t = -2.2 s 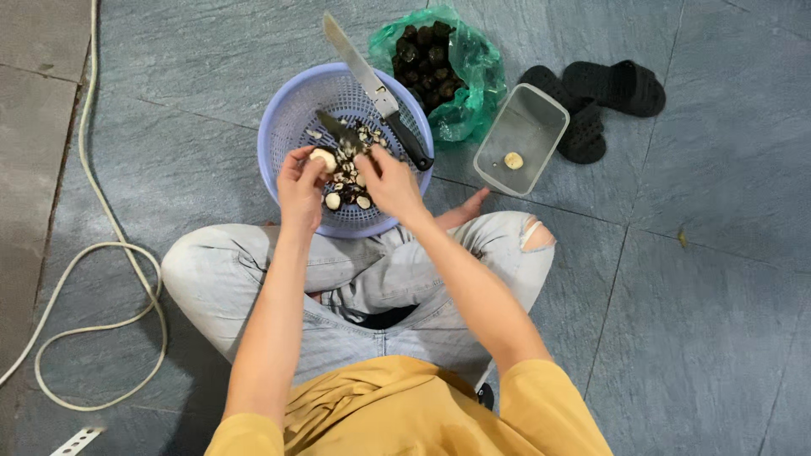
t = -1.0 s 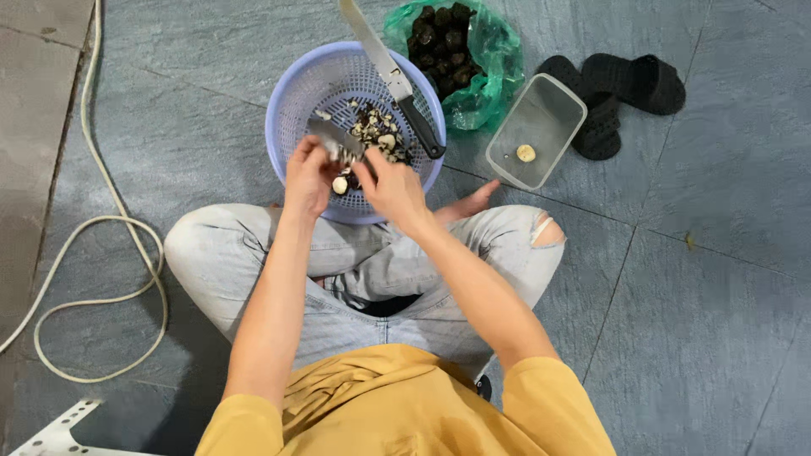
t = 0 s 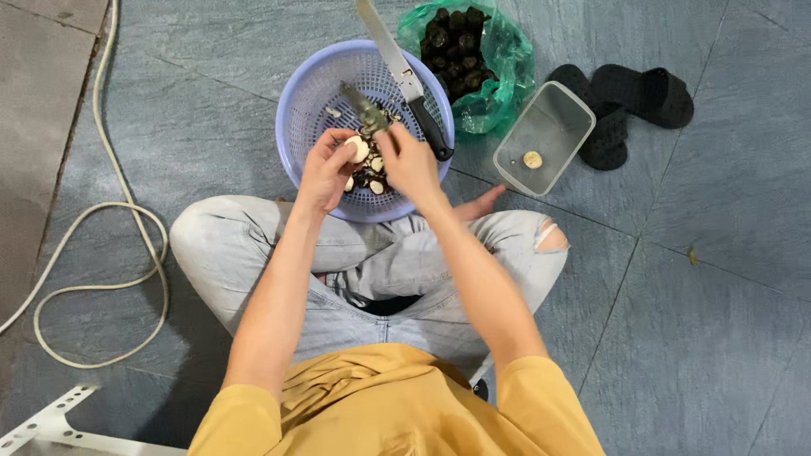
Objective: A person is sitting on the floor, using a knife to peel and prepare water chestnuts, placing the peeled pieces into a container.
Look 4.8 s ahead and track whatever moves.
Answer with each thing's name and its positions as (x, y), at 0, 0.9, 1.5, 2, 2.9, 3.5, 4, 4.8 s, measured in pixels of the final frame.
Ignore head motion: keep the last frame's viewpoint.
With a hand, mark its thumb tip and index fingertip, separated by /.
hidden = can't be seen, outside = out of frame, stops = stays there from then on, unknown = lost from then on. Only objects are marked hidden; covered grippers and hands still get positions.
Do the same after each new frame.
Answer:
partly peeled water chestnut: (356, 149) (341, 139) (335, 141) (326, 144) (331, 146) (358, 152) (335, 137) (341, 139)
small dark-bladed knife: (371, 115) (356, 128) (356, 135) (352, 145) (355, 147) (376, 115) (358, 139) (362, 134)
left hand: (352, 144)/(349, 135) (347, 141)/(340, 139) (335, 137)/(328, 134) (333, 136)/(322, 130) (336, 138)/(332, 133) (350, 141)/(352, 134) (333, 133)/(333, 129) (332, 130)/(336, 125)
right hand: (376, 138)/(386, 151) (363, 150)/(375, 160) (365, 152)/(374, 169) (362, 160)/(374, 170) (367, 162)/(378, 171) (385, 139)/(386, 150) (369, 156)/(374, 170) (374, 148)/(379, 166)

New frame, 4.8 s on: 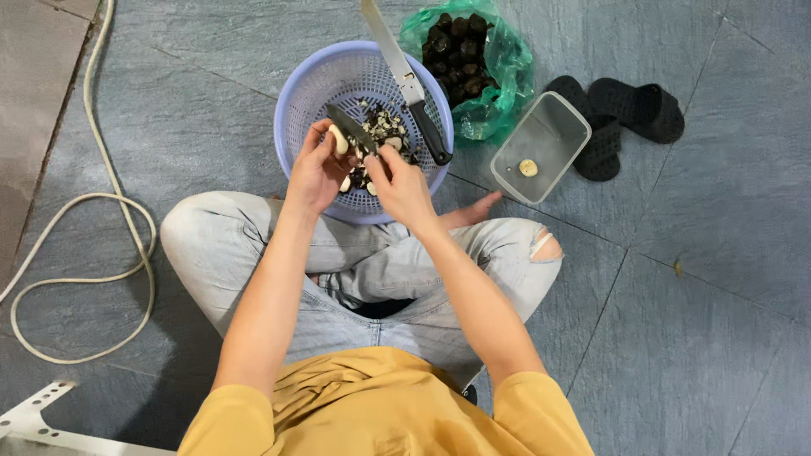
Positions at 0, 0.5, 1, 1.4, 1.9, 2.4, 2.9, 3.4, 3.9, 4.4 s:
partly peeled water chestnut: (337, 139) (338, 134) (353, 144) (353, 144) (352, 143) (336, 134) (332, 135) (355, 145) (352, 149) (347, 143)
small dark-bladed knife: (360, 136) (377, 119) (378, 114) (372, 112) (379, 111) (356, 133) (354, 140) (366, 112) (384, 112) (372, 118)
left hand: (329, 130)/(332, 125) (330, 133)/(330, 125) (341, 138)/(342, 132) (343, 139)/(345, 133) (342, 140)/(346, 132) (330, 133)/(329, 128) (334, 136)/(336, 129) (344, 144)/(350, 137) (344, 144)/(346, 133) (339, 139)/(342, 130)
right hand: (371, 151)/(375, 169) (384, 148)/(381, 155) (382, 138)/(383, 150) (378, 139)/(381, 149) (385, 133)/(386, 150) (367, 152)/(371, 170) (366, 155)/(371, 170) (376, 142)/(381, 159) (385, 136)/(389, 151) (383, 143)/(387, 157)

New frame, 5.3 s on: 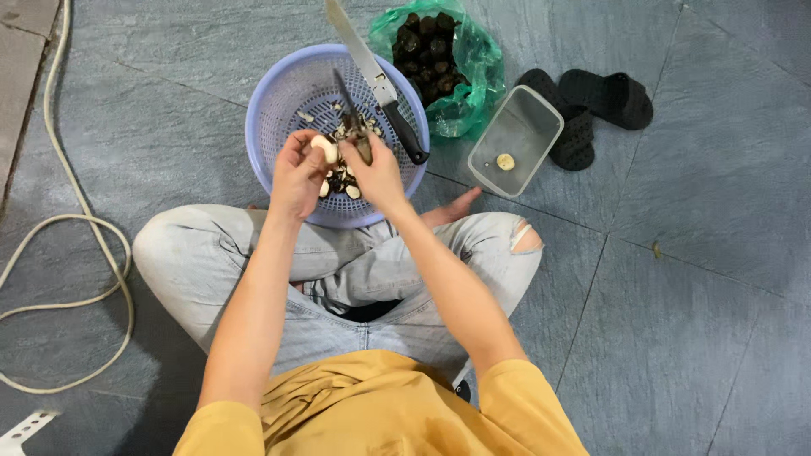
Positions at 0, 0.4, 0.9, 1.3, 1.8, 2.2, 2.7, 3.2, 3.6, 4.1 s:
small dark-bladed knife: (354, 119) (374, 114) (354, 114) (361, 111) (338, 132) (335, 134) (329, 141) (349, 118) stops
right hand: (343, 142)/(350, 145) (357, 140)/(358, 137) (359, 139)/(354, 148) (366, 136)/(369, 148) (350, 155)/(355, 167) (351, 157)/(350, 163) (342, 162)/(352, 168) (359, 143)/(367, 154) (354, 142)/(360, 152) (358, 145)/(358, 151)

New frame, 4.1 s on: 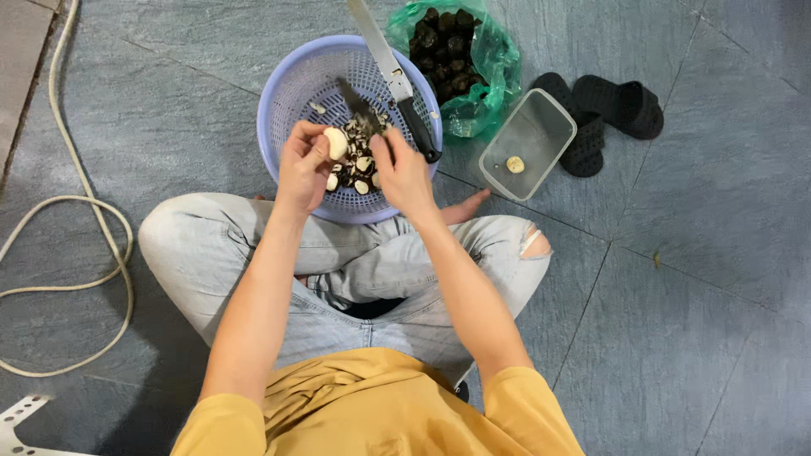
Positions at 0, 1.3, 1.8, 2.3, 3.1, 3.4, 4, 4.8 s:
small dark-bladed knife: (364, 113) (351, 123) (351, 127) (358, 123) (359, 117) (365, 115) (342, 137) (345, 133)
left hand: (324, 136)/(325, 135) (318, 137)/(332, 133) (333, 136)/(330, 122) (351, 150)/(336, 122) (346, 146)/(328, 117) (352, 156)/(335, 124) (335, 144)/(322, 120) (334, 145)/(321, 122)
right hand: (370, 143)/(369, 149) (360, 150)/(363, 158) (363, 150)/(369, 159) (367, 143)/(374, 156) (369, 143)/(370, 154) (372, 141)/(376, 156) (354, 159)/(361, 173) (353, 156)/(362, 165)

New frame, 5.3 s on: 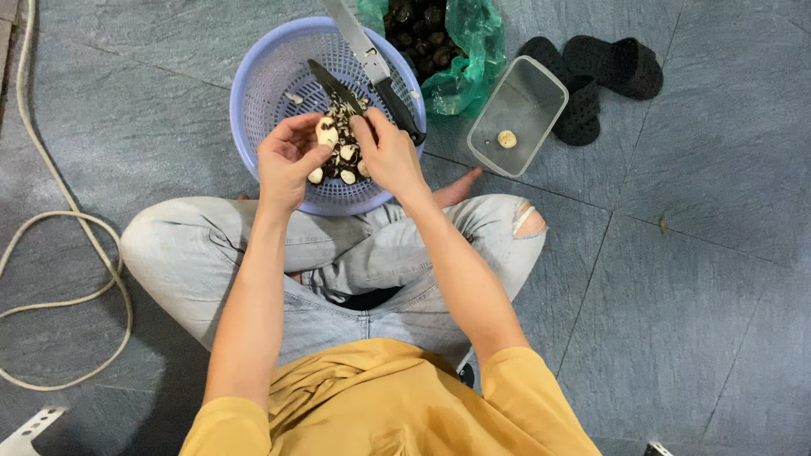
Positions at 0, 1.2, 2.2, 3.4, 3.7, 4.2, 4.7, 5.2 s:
small dark-bladed knife: (346, 98) (346, 95) (336, 102) (335, 108) (327, 116) (306, 133) (316, 112) (317, 114)
left hand: (334, 145)/(315, 115) (331, 148)/(321, 119) (323, 140)/(315, 115) (330, 141)/(313, 109) (316, 133)/(307, 107) (311, 133)/(313, 108) (326, 146)/(317, 120) (318, 138)/(312, 119)
right hand: (353, 119)/(358, 133) (358, 122)/(358, 134) (345, 128)/(354, 141) (349, 133)/(357, 143) (350, 141)/(350, 141) (327, 153)/(320, 106) (338, 141)/(327, 103) (336, 140)/(336, 94)

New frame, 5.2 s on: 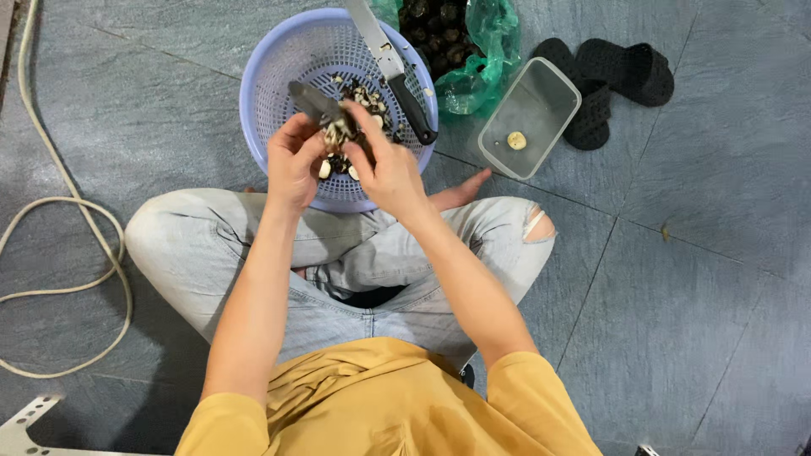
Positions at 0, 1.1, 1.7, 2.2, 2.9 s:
partly peeled water chestnut: (329, 132) (324, 124) (307, 144) (331, 116) (342, 94)
small dark-bladed knife: (332, 113) (365, 90) (354, 142) (360, 152) hidden
large black-handled knife: (387, 57) (387, 57) (387, 57) (379, 83) (304, 76)
left hand: (327, 136)/(321, 115) (327, 130)/(319, 104) (321, 140)/(315, 131) (341, 135)/(335, 97) (337, 110)/(347, 83)
right hand: (348, 139)/(350, 92) (365, 123)/(377, 90) (348, 149)/(350, 114) (373, 111)/(387, 78) (350, 136)/(357, 90)

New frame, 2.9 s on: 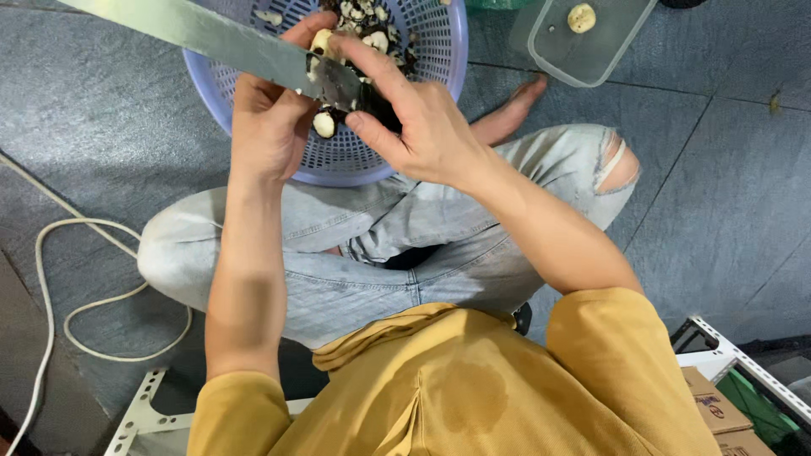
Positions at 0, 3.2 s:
right hand: (350, 114)/(344, 38) (365, 86)/(357, 70)

